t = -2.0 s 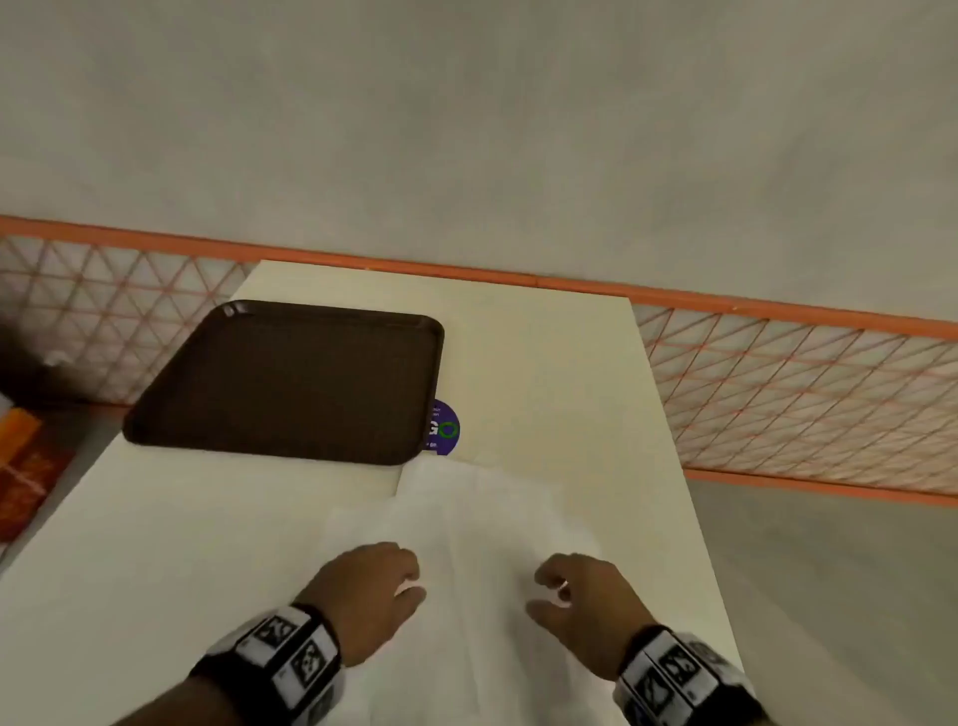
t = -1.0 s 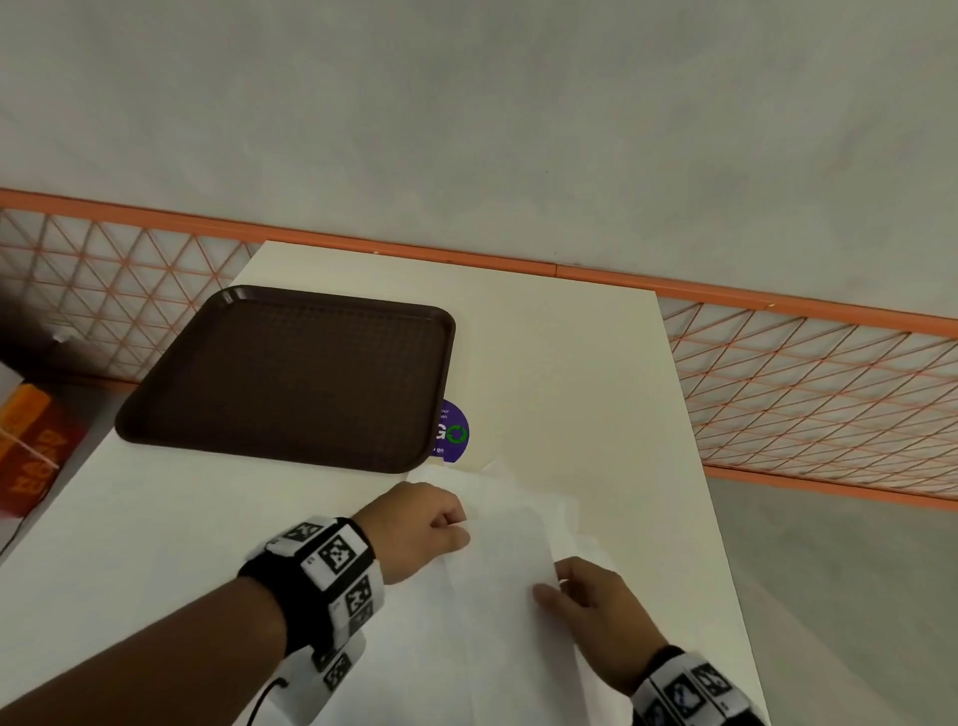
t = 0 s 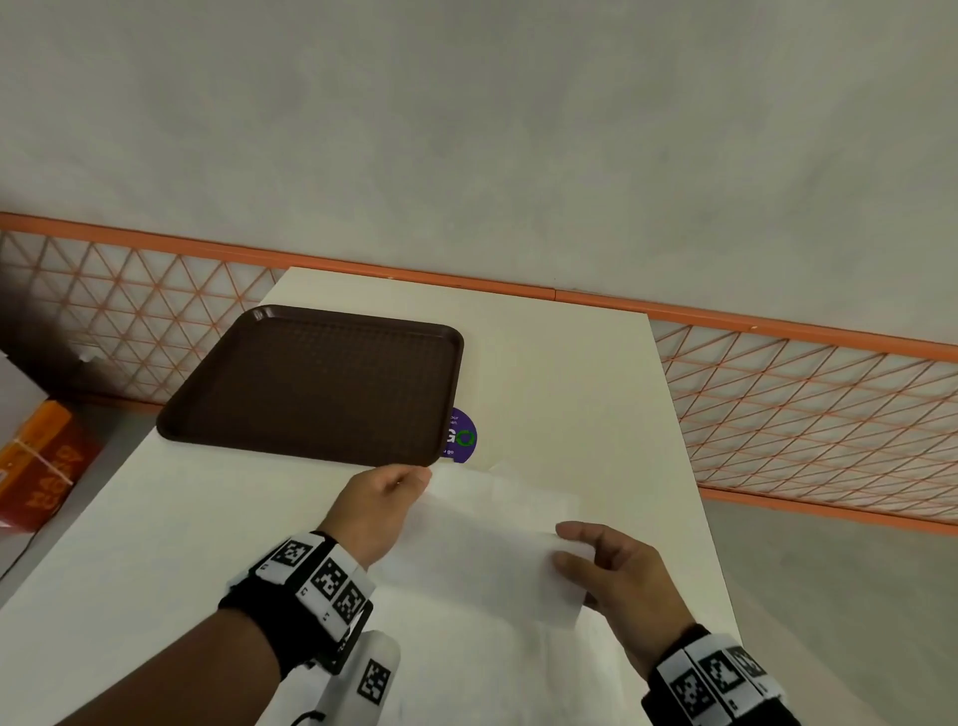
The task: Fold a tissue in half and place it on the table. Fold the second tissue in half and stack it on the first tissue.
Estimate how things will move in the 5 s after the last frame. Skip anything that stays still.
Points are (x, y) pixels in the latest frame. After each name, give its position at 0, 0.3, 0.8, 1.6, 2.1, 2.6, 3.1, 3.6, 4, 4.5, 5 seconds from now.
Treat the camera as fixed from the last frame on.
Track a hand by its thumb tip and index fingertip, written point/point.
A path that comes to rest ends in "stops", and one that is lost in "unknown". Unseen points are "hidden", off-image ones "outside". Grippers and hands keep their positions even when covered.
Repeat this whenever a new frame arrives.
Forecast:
white paper tissue: (482, 557) (474, 561) (477, 552) (515, 513) (560, 478) (562, 428) (559, 422) stops
white paper tissue: hidden hidden hidden hidden hidden hidden hidden hidden (497, 543) (481, 561) (505, 530)
left hand: (423, 467)/(429, 467) (442, 493)/(421, 448) (450, 519)/(455, 521) (427, 462)/(430, 468) (491, 436)/(488, 440) (512, 392)/(504, 400) (512, 383)/(495, 388) (500, 485)/(493, 479) (478, 531)/(470, 501) (484, 504)/(472, 485) (427, 485)/(434, 480)
right hand: (556, 566)/(556, 539) (536, 547)/(534, 531) (505, 535)/(501, 534) (569, 466)/(567, 475) (612, 455)/(617, 467) (609, 413)/(624, 420) (603, 401)/(630, 399) (563, 489)/(567, 491) (518, 543)/(541, 537) (513, 570)/(511, 577) (558, 509)/(547, 512)

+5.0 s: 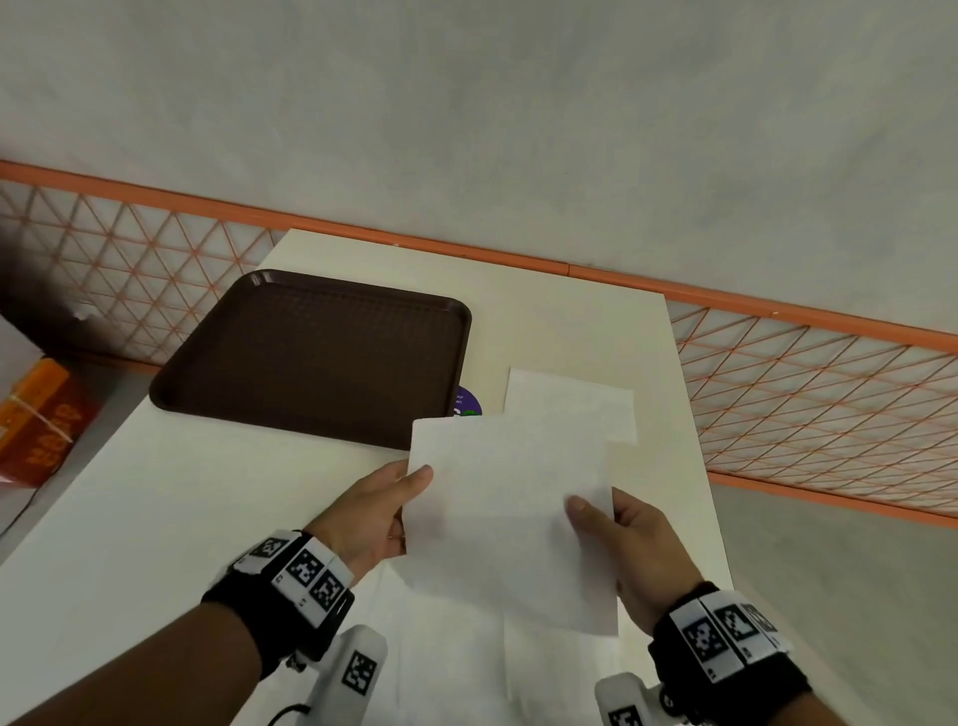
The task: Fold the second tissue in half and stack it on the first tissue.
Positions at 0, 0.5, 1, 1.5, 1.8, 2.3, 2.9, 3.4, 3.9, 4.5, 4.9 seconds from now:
white paper tissue: (510, 521) (511, 546) (517, 504) (515, 500) (510, 481) (536, 461) (581, 387) (579, 393) stops
left hand: (430, 472)/(438, 465) (451, 516)/(453, 476) (449, 475)/(456, 468) (498, 443)/(506, 442) (439, 408)/(452, 410) (458, 422)/(472, 434) (521, 373)/(512, 391) (525, 378)/(507, 384) (528, 380)/(512, 367) (525, 460)/(511, 453) (509, 505)/(496, 500)
right hand: (568, 503)/(556, 505) (573, 489)/(580, 469) (588, 505)/(592, 499) (526, 483)/(518, 483) (581, 453)/(569, 459) (590, 469)/(582, 474) (634, 404)/(639, 420) (620, 409)/(633, 422) (621, 409)/(630, 383) (583, 440)/(582, 439) (538, 546)/(560, 524)

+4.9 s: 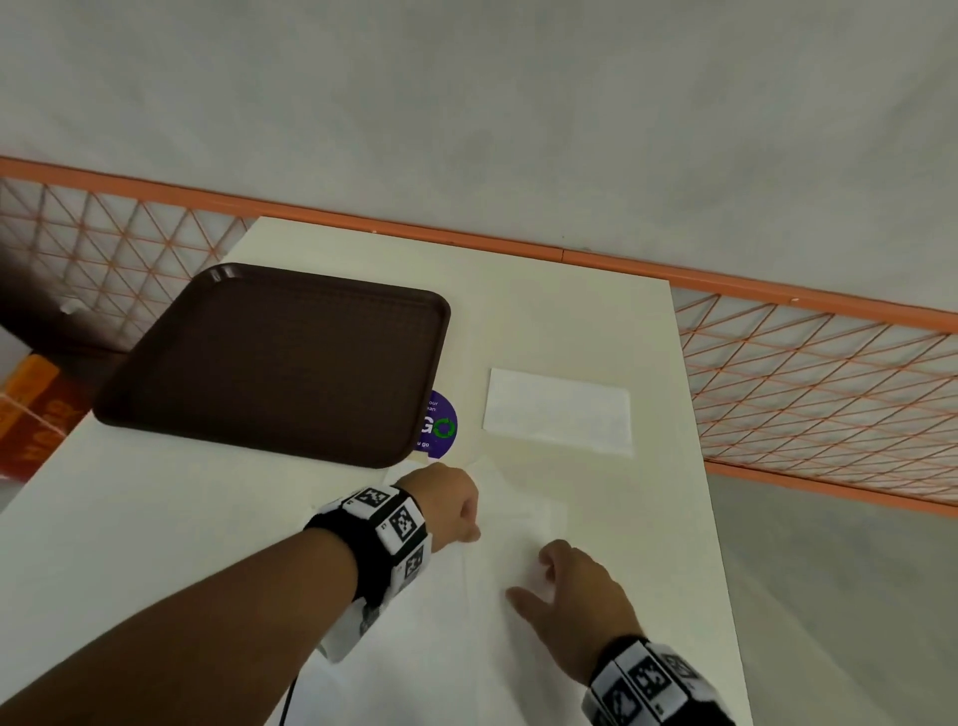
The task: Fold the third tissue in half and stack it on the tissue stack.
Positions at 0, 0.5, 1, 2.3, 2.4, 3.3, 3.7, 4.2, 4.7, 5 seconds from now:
white paper tissue: (479, 584) (450, 573) (422, 545) (428, 542) (423, 528) (440, 520) (442, 518) (539, 492) (564, 390) (568, 392)
left hand: (477, 534)/(464, 526) (415, 431)/(426, 429) (429, 507)/(453, 469) (421, 454)/(430, 454) (413, 447)/(421, 446) (421, 452)/(416, 459) (410, 459)/(408, 463) (465, 458)/(473, 462) (491, 384)/(492, 406) (499, 384)/(487, 403)
right hand: (506, 584)/(535, 555) (553, 518)/(545, 531) (449, 542)/(459, 504) (458, 515)/(461, 504) (461, 513)/(464, 509) (528, 475)/(527, 481) (534, 471)/(539, 484) (613, 459)/(606, 471) (623, 408)/(626, 410) (616, 404)/(623, 411)

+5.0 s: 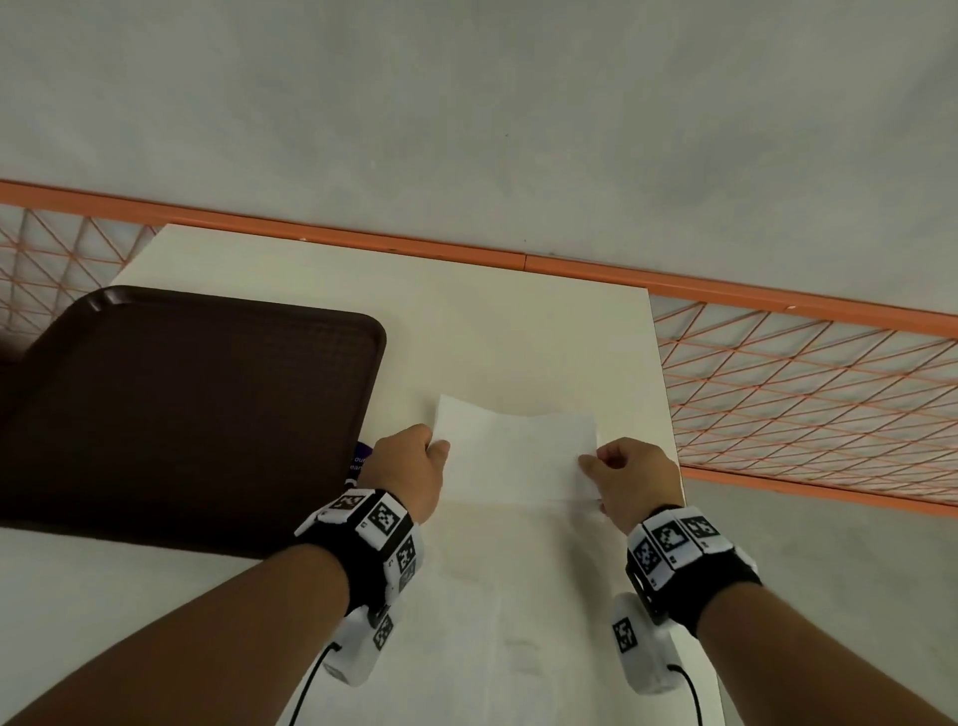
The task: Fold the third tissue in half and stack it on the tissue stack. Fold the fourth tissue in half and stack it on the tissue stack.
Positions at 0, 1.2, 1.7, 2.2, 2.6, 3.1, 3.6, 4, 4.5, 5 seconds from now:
white paper tissue: (516, 455) (511, 464) (474, 532) stops
white paper tissue: hidden hidden hidden (393, 718) outside outside outside outside outside outside
left hand: (438, 436)/(419, 465) (440, 440)/(413, 446) (405, 620)/(419, 561) (401, 617)/(410, 578) (380, 620)/(390, 595) (272, 571)/(272, 515) (217, 607)/(224, 591) (223, 660)/(216, 655) outside/(329, 702) (321, 616)/(350, 579)
right hand: (582, 455)/(591, 464) (583, 469)/(610, 473) (465, 668)/(483, 669) outside/(475, 708) outside/(483, 686) outside (475, 706)/(522, 614) (471, 718)/(477, 689) outside/(360, 681) (511, 662)/(505, 649)

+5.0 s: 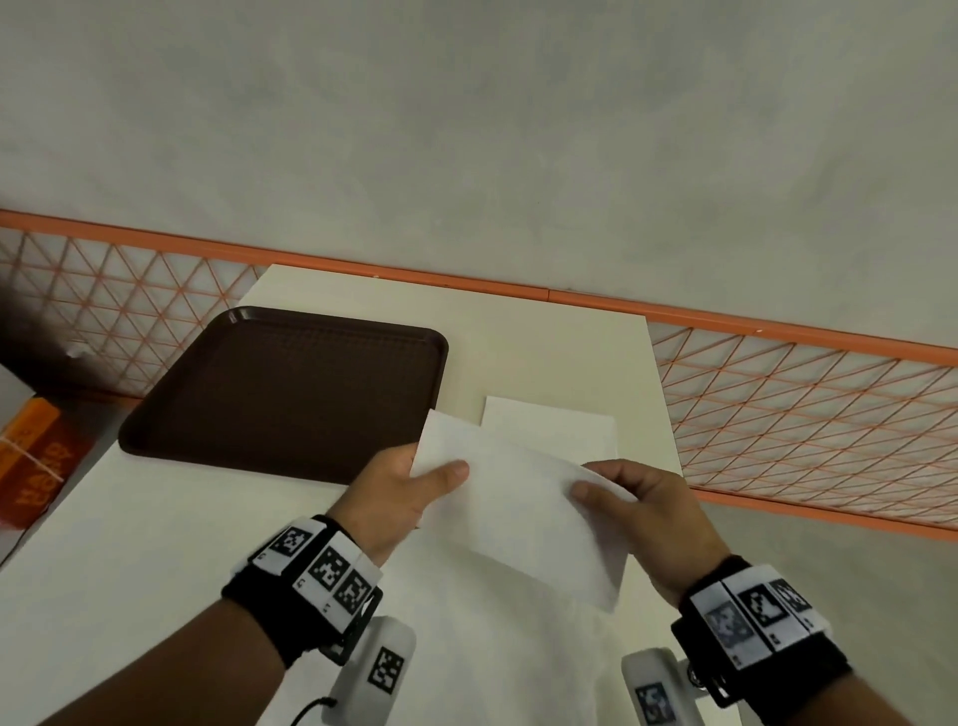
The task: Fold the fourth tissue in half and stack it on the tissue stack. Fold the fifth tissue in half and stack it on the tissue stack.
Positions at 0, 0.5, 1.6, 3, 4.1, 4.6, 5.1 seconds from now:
white paper tissue: (522, 506) (556, 448) (548, 436) (533, 432) stops
white paper tissue: hidden hidden (494, 552) (453, 564) (498, 547) (491, 530) (568, 475)
left hand: (464, 463)/(473, 453) (446, 490)/(447, 499) (442, 520)/(425, 509) (448, 451)/(462, 444) (485, 500)/(475, 500) (462, 487)/(460, 487) (443, 520)/(438, 519)
right hand: (575, 489)/(570, 484) (614, 425)/(613, 427) (596, 425)/(636, 412) (512, 558)/(513, 566) (522, 507)/(525, 512) (552, 510)/(548, 521) (626, 463)/(625, 472)

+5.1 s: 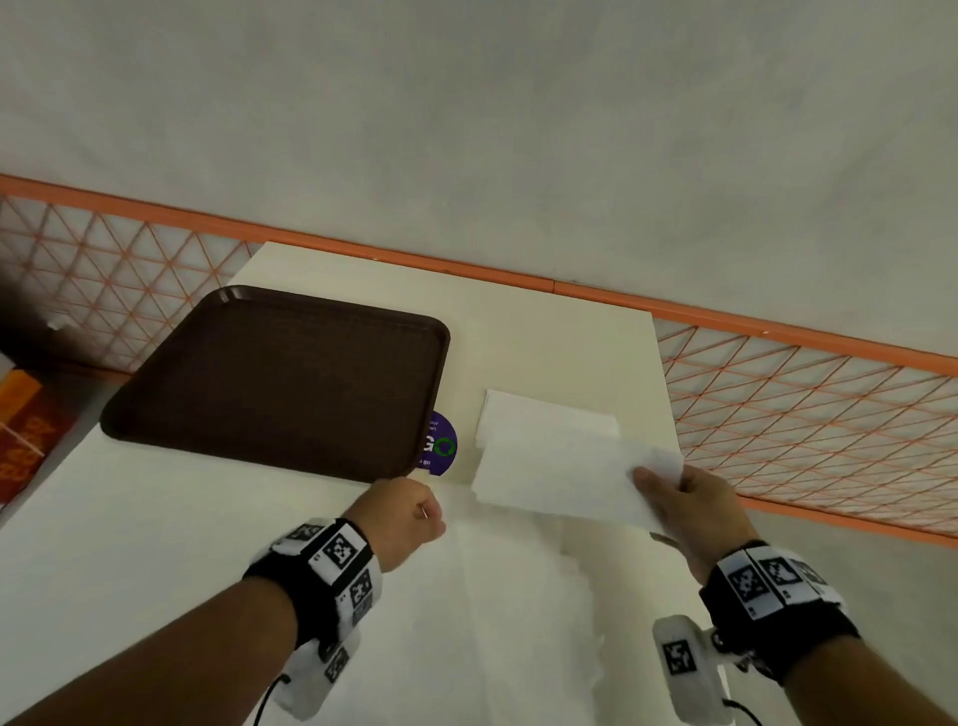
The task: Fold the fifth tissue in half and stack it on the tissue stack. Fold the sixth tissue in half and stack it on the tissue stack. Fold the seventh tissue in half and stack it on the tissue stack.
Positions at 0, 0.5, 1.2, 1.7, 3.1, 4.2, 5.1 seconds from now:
white paper tissue: (573, 477) (551, 431) (548, 426) (553, 425) (553, 425) hidden hidden
white paper tissue: hidden hidden (489, 558) (479, 550) (496, 510) (550, 429) (548, 425)
left hand: (443, 521)/(438, 519) (478, 529)/(463, 500) (477, 511)/(477, 502) (479, 431)/(510, 441) (450, 460)/(455, 459) (477, 548)/(469, 518) (472, 559)/(462, 533)
right hand: (635, 468)/(634, 477) (590, 428)/(598, 436) (591, 426)/(638, 416) (551, 501)/(546, 483) (594, 502)/(590, 516) (603, 425)/(610, 426) (592, 467)/(619, 470)

